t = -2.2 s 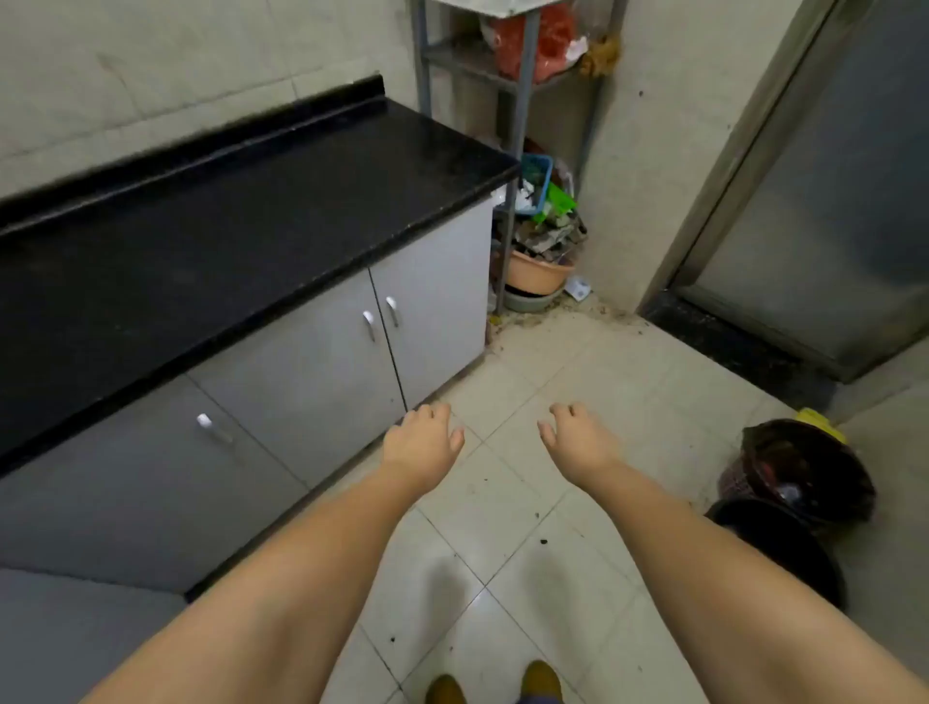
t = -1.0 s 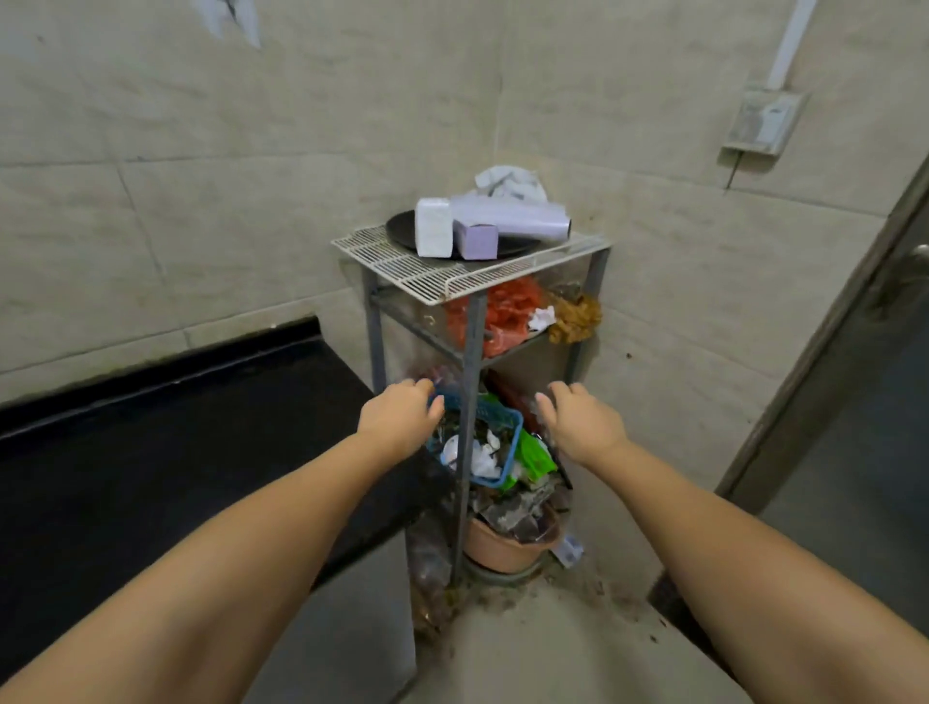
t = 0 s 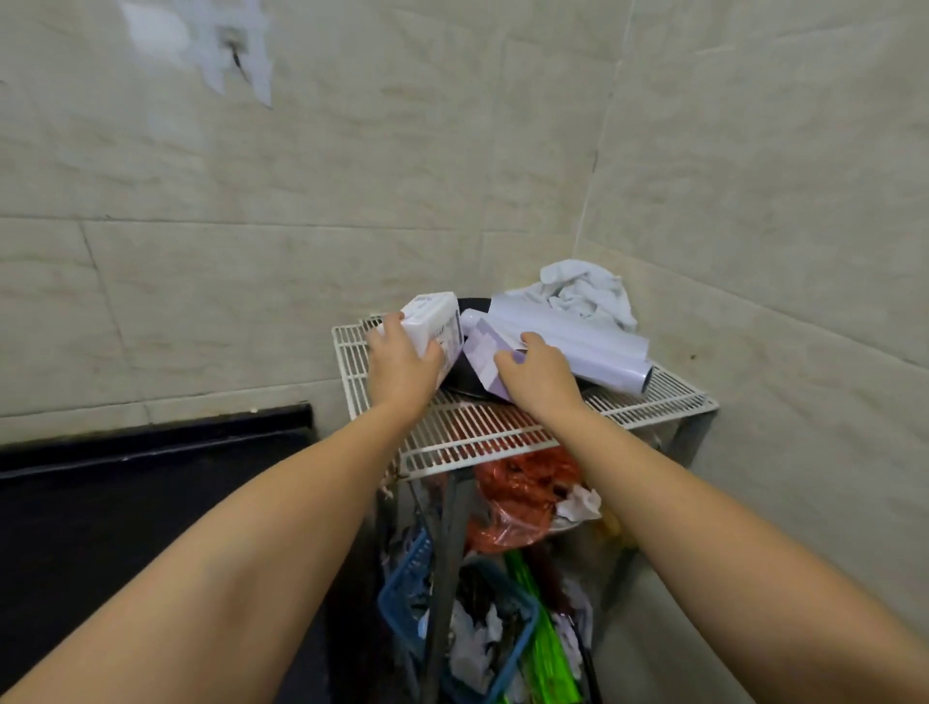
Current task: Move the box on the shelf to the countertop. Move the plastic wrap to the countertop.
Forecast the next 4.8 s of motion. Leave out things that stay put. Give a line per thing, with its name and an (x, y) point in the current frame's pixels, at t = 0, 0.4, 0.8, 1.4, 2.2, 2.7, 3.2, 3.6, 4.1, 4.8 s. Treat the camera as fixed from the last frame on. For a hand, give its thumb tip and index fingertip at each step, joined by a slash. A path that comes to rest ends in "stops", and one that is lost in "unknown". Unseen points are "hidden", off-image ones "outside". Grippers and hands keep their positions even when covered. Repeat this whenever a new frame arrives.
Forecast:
firm white tissue pack: (431, 331) (159, 339) outside outside outside stops
purple and white cardboard box: (491, 350) (271, 331) (48, 526) (73, 600) (125, 573) (125, 573) (125, 573) (125, 573) (107, 601) outside
thick plastic wrap roll: (566, 348) hidden hidden hidden (565, 348) (556, 340) (530, 301) (319, 309) (188, 485) (94, 535)
printed paper sleeve with white inside: (570, 331) hidden hidden hidden (575, 333) (545, 336) (520, 296) (308, 303) (172, 480) (70, 533)
left hand: (433, 339)/(402, 319) (151, 354)/(100, 324) outside outside (458, 375)/(459, 376) (494, 367)/(488, 376) (488, 367)/(485, 375) (240, 423)/(249, 425) (155, 557)/(91, 563) outside
right hand: (505, 350)/(520, 345) (300, 341)/(303, 346) (71, 532)/(91, 500) (84, 651)/(117, 585) (515, 352)/(511, 322) (544, 354)/(556, 312) (516, 310)/(528, 286) (288, 317)/(307, 304) (145, 496)/(193, 469) (28, 553)/(85, 518)

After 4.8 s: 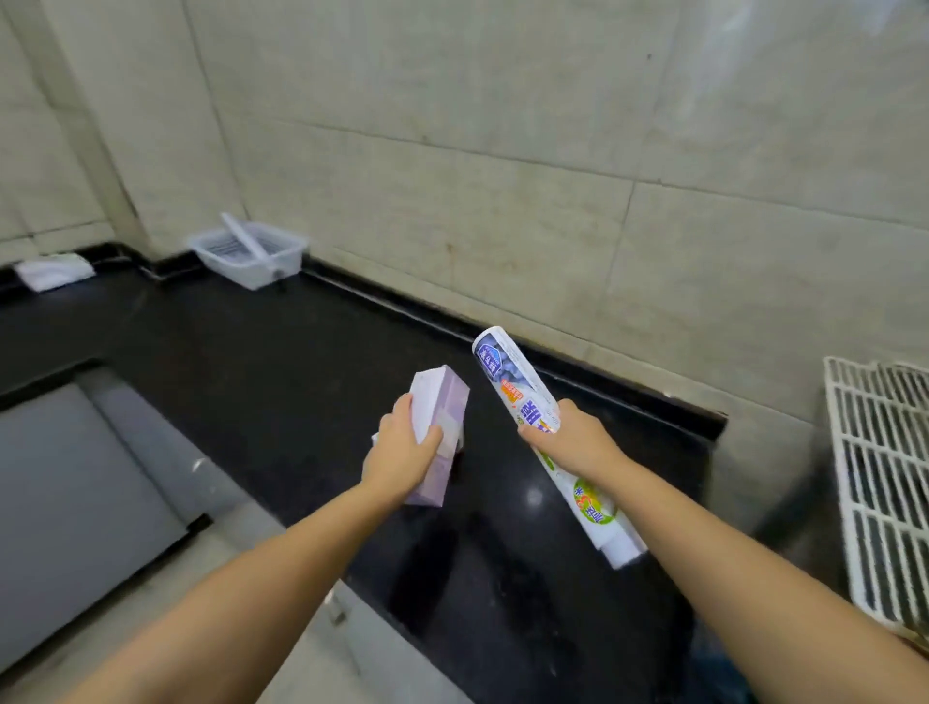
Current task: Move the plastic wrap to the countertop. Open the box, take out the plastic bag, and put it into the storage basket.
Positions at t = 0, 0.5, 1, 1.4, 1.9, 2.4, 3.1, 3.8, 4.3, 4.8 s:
purple and white cardboard box: (436, 434) (94, 458) (10, 396) (103, 326) (195, 301) (221, 307) (204, 259) (193, 233) stops
thick plastic wrap roll: (559, 446) (304, 417) (218, 389) (254, 340) (304, 342) (297, 365) stops
printed paper sleeve with white inside: (550, 435) (295, 411) (209, 383) (247, 333) (299, 335) (293, 354) (284, 364) stops
left hand: (436, 424)/(414, 396) (86, 440)/(59, 416) (0, 378)/outside (97, 311)/(87, 300) (197, 293)/(200, 281) (213, 313)/(232, 293) (212, 272)/(228, 248) (212, 247)/(229, 234) (209, 250)/(225, 231) (205, 241)/(223, 220)
right hand: (520, 428)/(549, 423) (238, 415)/(279, 398) (139, 375)/(184, 364) (195, 317)/(227, 315) (254, 308)/(282, 312) (254, 322)/(279, 323) (216, 251)/(243, 252) (205, 231)/(220, 229) (219, 240)/(221, 232) (223, 238)/(232, 217)

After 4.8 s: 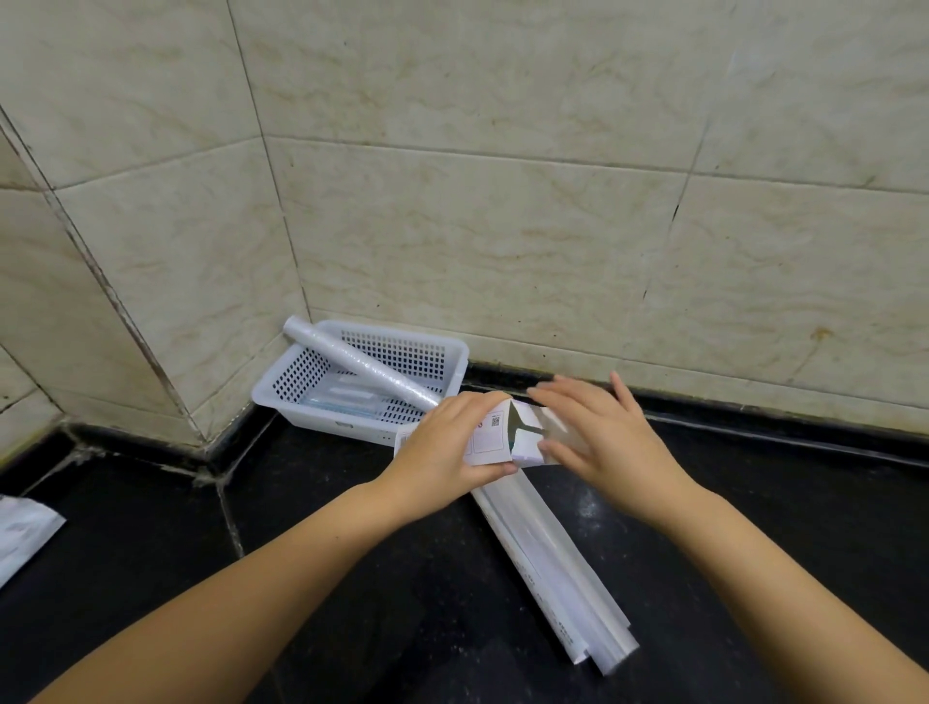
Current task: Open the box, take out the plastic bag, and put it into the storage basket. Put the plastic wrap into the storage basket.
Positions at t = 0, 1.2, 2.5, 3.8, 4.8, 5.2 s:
purple and white cardboard box: (472, 438) (471, 423) (388, 545) (410, 570) stops
thick plastic wrap roll: (559, 566) (559, 566) (559, 566) (559, 566) (557, 559) (506, 371)
printed paper sleeve with white inside: (533, 573) (533, 573) (533, 573) (533, 573) (528, 577) (525, 552)
folded plastic bags with blue stripe: hidden (533, 420) (537, 402) (343, 390) (352, 409) (352, 409)
left hand: (523, 464)/(515, 398) (523, 448)/(510, 384) (446, 566)/(431, 503) (347, 457)/(334, 404) (488, 524)/(496, 515) (445, 459)/(450, 448)
right hand: (545, 440)/(532, 386) (554, 409)/(537, 402) (588, 386)/(584, 392) (346, 370)/(348, 370) (527, 543)/(540, 502) (488, 373)/(496, 340)

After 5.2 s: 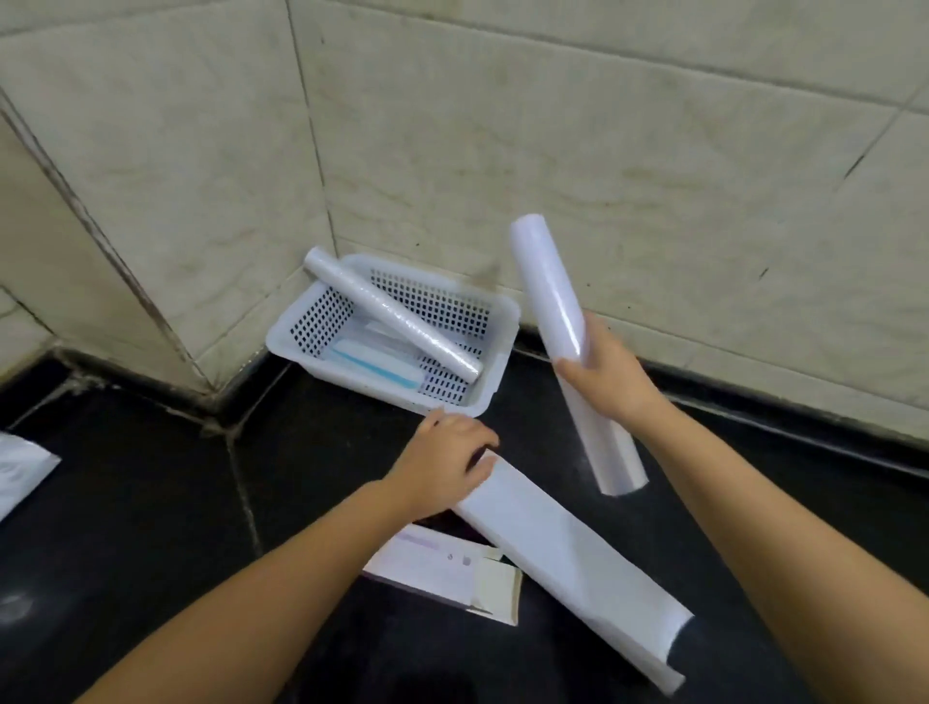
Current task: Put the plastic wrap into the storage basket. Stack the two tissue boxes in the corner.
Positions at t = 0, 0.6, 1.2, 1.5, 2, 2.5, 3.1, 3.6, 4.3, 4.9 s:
firm white tissue pack: hidden hidden hidden outside outside outside (637, 646) (66, 639) (81, 558) (109, 544)
thick plastic wrap roll: (576, 354) (396, 311) (388, 312) stops
crumpled white tissue pack: (20, 470) (20, 470) (20, 470) (20, 470) (20, 470) (20, 470) (20, 470) (20, 470) outside (77, 556)
left hand: (494, 455)/(498, 439) (390, 389)/(378, 372) (407, 389)/(395, 372) (627, 460)/(618, 436) outside outside (459, 637)/(461, 603) outside outside outside
right hand: (559, 359)/(571, 315) (393, 331)/(395, 288) (512, 361)/(523, 317) (769, 505)/(781, 467) outside outside (611, 612)/(618, 482) (191, 628)/(105, 597) (109, 504)/(112, 496) (99, 627)/(167, 514)

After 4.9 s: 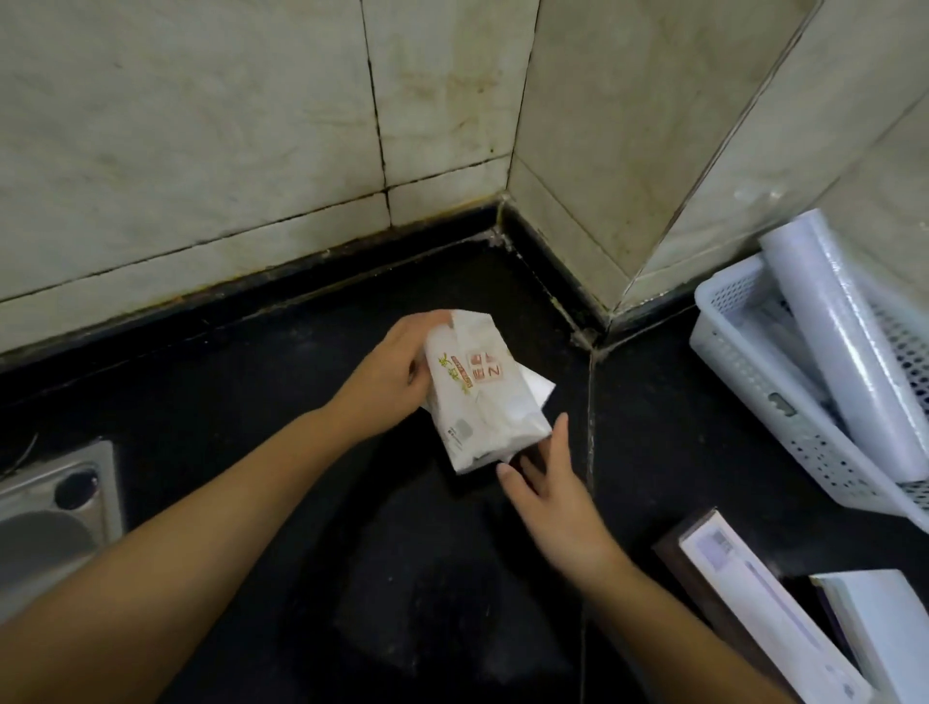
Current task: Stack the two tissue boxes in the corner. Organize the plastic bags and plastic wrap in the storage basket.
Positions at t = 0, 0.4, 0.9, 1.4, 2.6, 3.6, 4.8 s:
firm white tissue pack: (520, 399) (481, 413) (450, 346) (418, 284) (489, 284) stops
folded plastic bags with blue stripe: hidden hidden hidden hidden (797, 383) (918, 363) (880, 354)
crumpled white tissue pack: (483, 388) (491, 360) (451, 302) (402, 232) (496, 255) hidden hidden
left hand: (436, 364)/(453, 316) (430, 372)/(449, 336) (415, 345)/(406, 296) (384, 288)/(342, 256) (764, 302)/(748, 315) (731, 371)/(768, 362) (767, 366)/(745, 368)
right hand: (497, 462)/(560, 402) (488, 420)/(569, 381) (481, 336)/(504, 303) (461, 271)/(478, 236) (836, 404)/(825, 383) outside (897, 385)/(892, 373)

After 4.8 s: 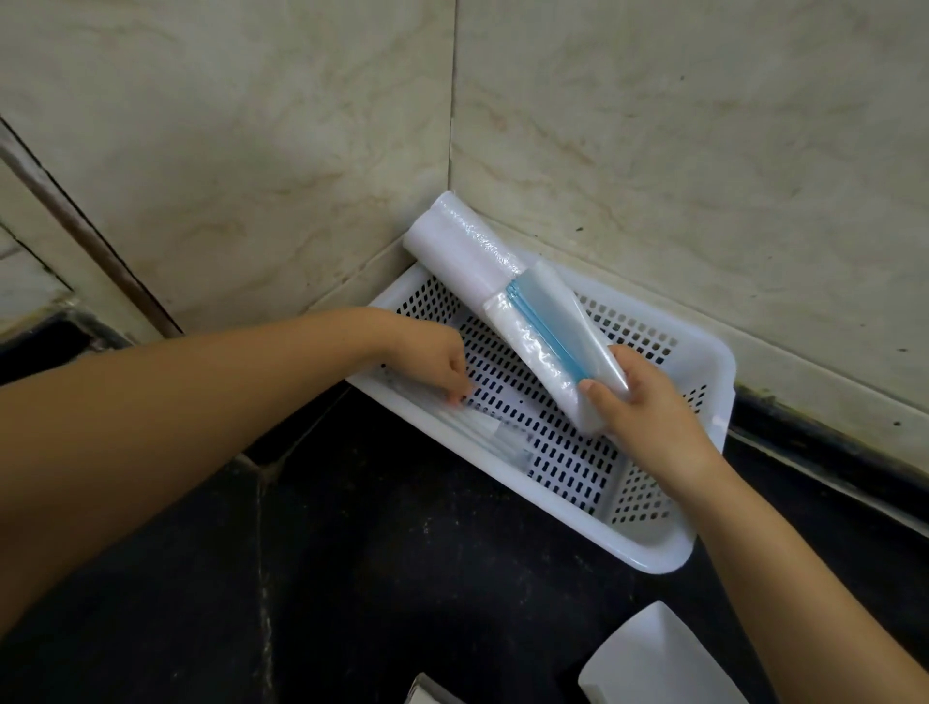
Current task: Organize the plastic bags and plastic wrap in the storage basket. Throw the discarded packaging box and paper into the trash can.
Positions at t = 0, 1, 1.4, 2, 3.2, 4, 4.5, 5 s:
purple and white cardboard box: (431, 692) (431, 692) (431, 692) (431, 692) (431, 692) outside outside hidden
thick plastic wrap roll: (486, 295) (486, 295) (486, 295) (486, 295) (533, 296) (589, 342) stops
printed paper sleeve with white inside: (660, 662) (660, 662) (660, 662) (660, 662) (660, 662) outside outside hidden
folded plastic bags with blue stripe: (555, 344) (482, 334) (475, 404) (506, 411) (506, 411) (506, 411) (506, 411) hidden
thin plastic wrap roll: (501, 254) (501, 254) (501, 254) (501, 254) (519, 337) (560, 381) stops
folded clear plastic bags: (462, 418) (467, 416) (453, 422) (495, 441) (495, 441) (495, 441) (495, 441) hidden
left hand: (475, 394)/(453, 407) (445, 403)/(432, 389) (443, 389)/(442, 375) (448, 307)/(475, 315) (482, 370)/(530, 322) outside outside unknown
right hand: (581, 375)/(575, 360) (518, 360)/(510, 337) (482, 390)/(477, 389) (555, 325)/(546, 302) (554, 335)/(545, 300) outside outside unknown

